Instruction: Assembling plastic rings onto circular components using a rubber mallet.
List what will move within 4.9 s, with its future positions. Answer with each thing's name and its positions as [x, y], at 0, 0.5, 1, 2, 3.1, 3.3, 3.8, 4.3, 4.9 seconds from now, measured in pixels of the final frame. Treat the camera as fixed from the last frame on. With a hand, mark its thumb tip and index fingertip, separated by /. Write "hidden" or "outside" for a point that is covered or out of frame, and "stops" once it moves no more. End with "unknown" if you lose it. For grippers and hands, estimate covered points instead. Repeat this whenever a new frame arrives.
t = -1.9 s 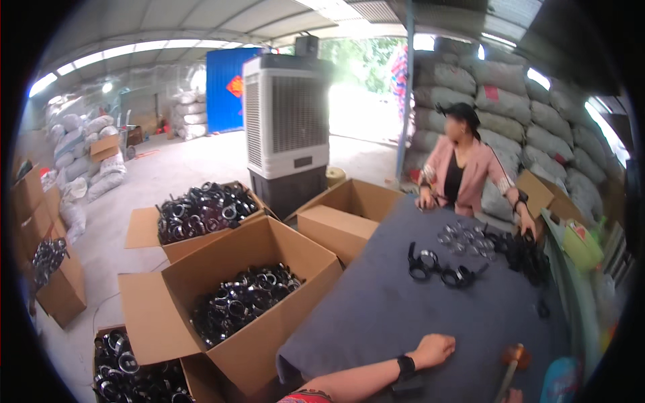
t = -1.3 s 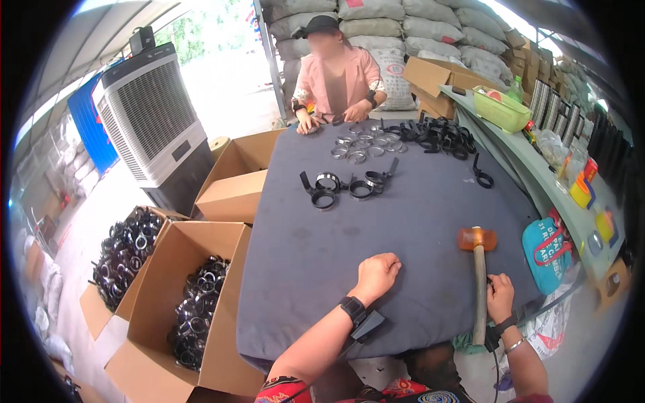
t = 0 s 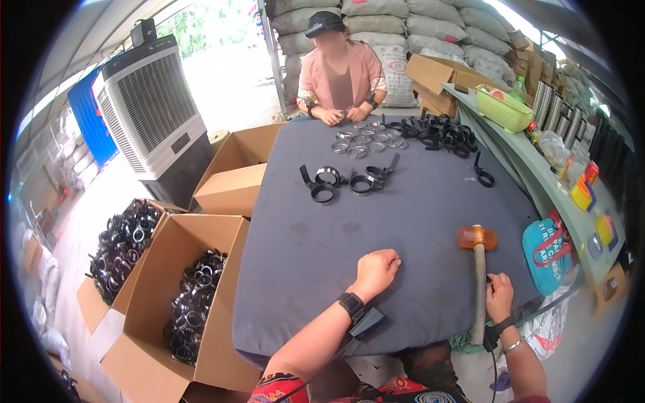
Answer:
clear glass drinking jar: [574, 167] [574, 167] [574, 167] [574, 167] [574, 167] [574, 167] [574, 165] [568, 157] [535, 173]
left hand: [398, 261]/[396, 261] [399, 260]/[397, 261] [398, 260]/[396, 259] [399, 261]/[396, 259] [401, 314]/[399, 287] [414, 329]/[411, 295] [426, 339]/[434, 303] stops
right hand: [491, 287]/[491, 279] [492, 287]/[492, 279] [490, 287]/[490, 278] [489, 287]/[489, 278] [488, 275]/[490, 268] [522, 242]/[533, 232] [565, 176]/[585, 177] [557, 169]/[573, 171] [521, 186]/[535, 169]

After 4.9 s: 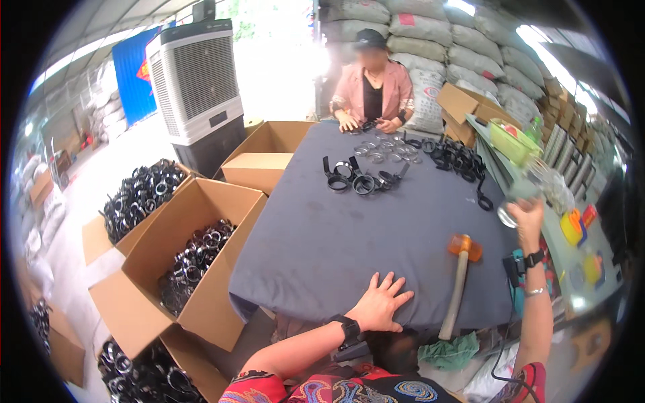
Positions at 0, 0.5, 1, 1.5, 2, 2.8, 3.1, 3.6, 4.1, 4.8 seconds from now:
clear glass drinking jar: [524, 196] [406, 257] [355, 379] [346, 384] [358, 371] [361, 376] [359, 377] [366, 369] [373, 357] [372, 373]
left hand: [397, 326]/[411, 292] [397, 330]/[408, 297] [398, 326]/[412, 289] [398, 325]/[410, 292] [394, 320]/[406, 293] [397, 323]/[411, 292] [392, 324]/[406, 293] [394, 323]/[408, 293] [400, 313]/[410, 293] [395, 321]/[410, 293]
right hand: [510, 206]/[526, 194] [373, 310]/[395, 246] [324, 371]/[338, 310] [329, 381]/[340, 330] [338, 351]/[366, 320] [331, 359]/[341, 311] [327, 367]/[337, 307] [340, 351]/[360, 311] [341, 364]/[373, 317] [343, 345]/[362, 312]

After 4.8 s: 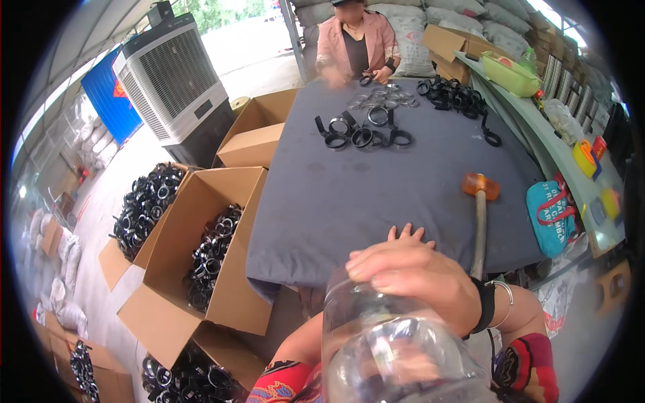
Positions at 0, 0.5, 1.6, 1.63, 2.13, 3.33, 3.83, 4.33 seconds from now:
clear glass drinking jar: [398, 348] [412, 330] [431, 331] [430, 331] [449, 313] [550, 129] [586, 146] [590, 152]
left hand: [422, 274]/[432, 241] [426, 268]/[433, 241] [432, 273]/[435, 242] [432, 274]/[434, 242] [433, 280]/[431, 244] [420, 282]/[429, 242] stops
right hand: [366, 313]/[378, 273] [370, 341]/[374, 250] [385, 331]/[408, 272] [385, 332]/[409, 274] [393, 319]/[428, 270] [528, 150]/[545, 130] [572, 149]/[590, 156] [576, 155]/[585, 159]

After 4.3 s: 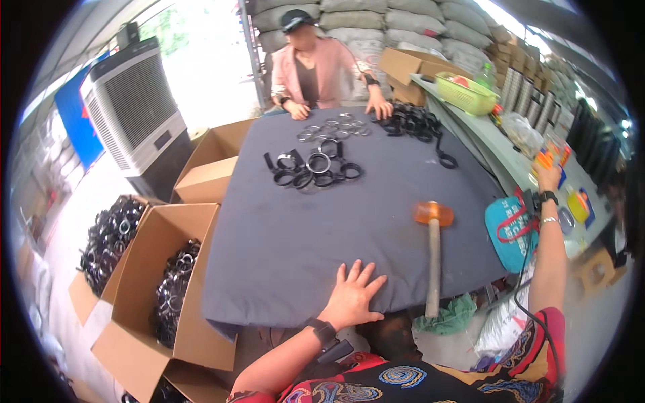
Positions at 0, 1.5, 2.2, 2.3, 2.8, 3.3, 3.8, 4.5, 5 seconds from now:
black handled ring with metal band: [302, 179] [302, 179] [302, 179] [302, 179] [302, 179] [302, 179] [302, 179] [316, 228] [326, 254]
black handled ring with metal band: [283, 178] [283, 178] [283, 178] [283, 178] [278, 183] [285, 227] [279, 229] stops
black handled ring with metal band: [319, 162] [321, 164] [324, 205] [329, 204] stops
left hand: [378, 315]/[383, 276] [256, 297]/[255, 294] [257, 293]/[255, 290] [257, 293]/[256, 290] [259, 294]/[256, 292] [256, 290]/[255, 291] [263, 274]/[260, 271] [302, 216]/[300, 210] [297, 241]/[296, 238]
right hand: [534, 162]/[545, 164] [320, 165]/[317, 142] [328, 197]/[312, 182] [320, 184]/[310, 170] [278, 190]/[280, 175] [290, 216]/[280, 206] [420, 239]/[429, 226] [419, 265]/[434, 253] [422, 262]/[432, 255]

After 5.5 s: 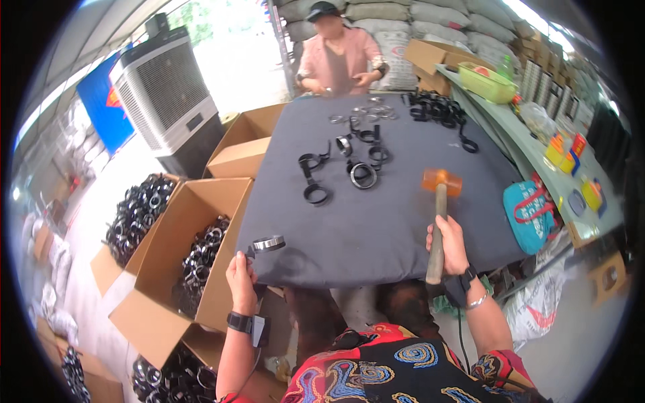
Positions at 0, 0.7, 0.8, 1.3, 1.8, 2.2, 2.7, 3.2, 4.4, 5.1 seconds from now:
orange rubber mallet: [441, 200] [263, 195] [255, 169] [282, 171] [306, 247] [292, 272] [222, 223] [268, 201] [406, 207] [401, 202]
black handled ring with metal band: [268, 244] [262, 263] [259, 266] [258, 266] [263, 262] [259, 262] [261, 265] [262, 261] hidden hidden
black handled ring with metal band: [316, 193] [316, 193] [316, 193] [316, 193] [316, 193] [316, 193] [316, 193] [316, 193] [316, 193] [274, 244]
left hand: [240, 252]/[249, 264] [272, 286]/[281, 293] [272, 286]/[280, 294] [275, 285]/[282, 292] [277, 285]/[283, 291] [276, 283]/[283, 290] [277, 285]/[285, 292] [279, 282]/[286, 290] [306, 180]/[310, 172] [257, 247]/[255, 257]
right hand: [437, 216]/[435, 220] [306, 242]/[287, 202] [298, 238]/[280, 195] [313, 239]/[300, 198] [337, 278]/[332, 238] [337, 296]/[309, 276] [273, 259]/[242, 223] [303, 237]/[285, 201] [404, 250]/[417, 215] [405, 233]/[409, 211]

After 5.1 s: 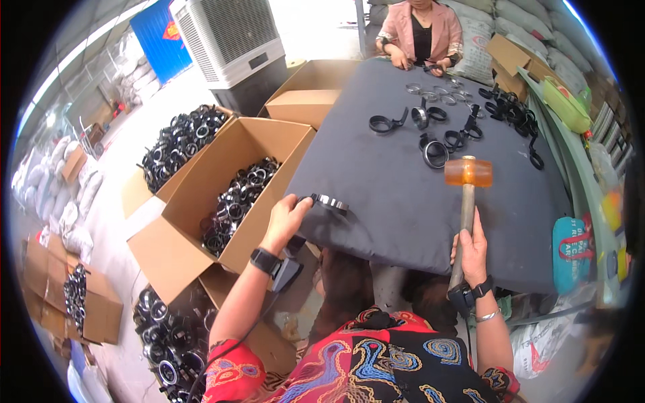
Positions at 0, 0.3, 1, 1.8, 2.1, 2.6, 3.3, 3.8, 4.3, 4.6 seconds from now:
orange rubber mallet: [468, 195] [427, 176] [345, 192] [365, 225] [336, 242] [289, 203] [381, 211] [477, 198] [471, 203] [469, 201]
black handled ring with metal band: [330, 203] [313, 220] [318, 220] [314, 220] [311, 219] [315, 227] [303, 216] hidden hidden hidden
black handled ring with metal band: [380, 124] [380, 124] [380, 124] [380, 124] [380, 124] [380, 124] [380, 124] [380, 124] [371, 123] [366, 122]
left hand: [307, 201]/[301, 210] [304, 243]/[308, 251] [320, 247]/[325, 256] [317, 245]/[322, 253] [317, 247]/[323, 253] [317, 247]/[323, 253] [303, 237]/[307, 245] [309, 148]/[308, 144] [407, 121]/[404, 106] [391, 126]/[391, 128]
right hand: [463, 229]/[471, 207] [429, 227]/[430, 199] [358, 221]/[357, 191] [378, 262]/[376, 226] [365, 266]/[348, 236] [327, 227]/[303, 194] [394, 248]/[395, 211] [468, 226]/[483, 201] [460, 237]/[478, 209] [457, 236]/[476, 207]

